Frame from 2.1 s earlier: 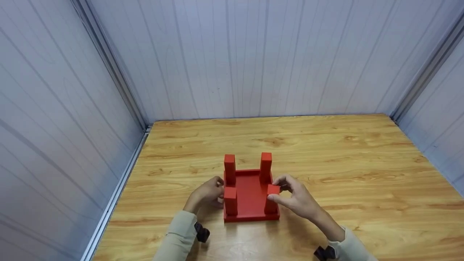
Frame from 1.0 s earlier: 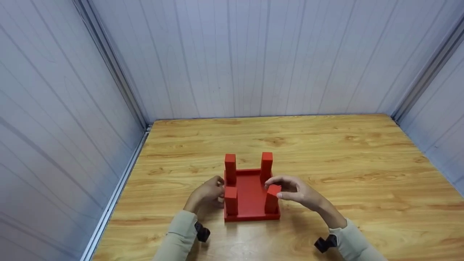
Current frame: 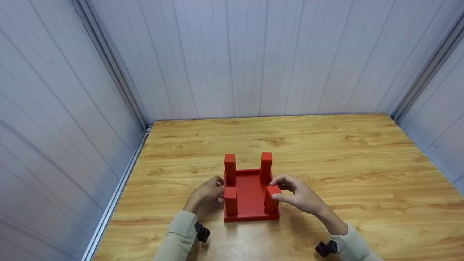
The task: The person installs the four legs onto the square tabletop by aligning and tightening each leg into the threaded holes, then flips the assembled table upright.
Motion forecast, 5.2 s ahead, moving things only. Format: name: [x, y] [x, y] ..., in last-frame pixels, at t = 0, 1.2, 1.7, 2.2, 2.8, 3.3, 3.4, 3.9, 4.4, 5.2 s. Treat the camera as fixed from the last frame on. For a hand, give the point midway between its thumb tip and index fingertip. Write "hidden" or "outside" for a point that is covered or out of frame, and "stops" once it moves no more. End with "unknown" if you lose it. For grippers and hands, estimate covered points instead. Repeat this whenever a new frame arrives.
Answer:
right hand: [270, 190] [270, 188] [269, 187] [270, 188] [271, 188] [271, 189] [272, 189] [271, 189] [273, 182] [275, 174]

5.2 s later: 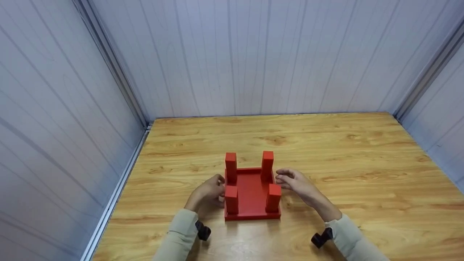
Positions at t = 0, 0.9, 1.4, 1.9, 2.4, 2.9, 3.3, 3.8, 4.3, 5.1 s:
red square tabletop with attached legs: [252, 193] [252, 192] [252, 193] [253, 190] [254, 190] [254, 189] [254, 188] [257, 183] [259, 174] [265, 165]
red square table leg: [273, 198] [273, 198] [274, 199] [276, 199] [277, 201] [278, 207] [279, 209] [282, 211] [285, 208] [278, 189]
left hand: [224, 186] [225, 185] [225, 187] [226, 183] [227, 181] [228, 182] [227, 181] [230, 176] [232, 171] [234, 165]
right hand: [276, 173] [271, 181] [271, 181] [274, 177] [274, 179] [276, 180] [277, 177] [278, 173] [283, 165] [287, 162]

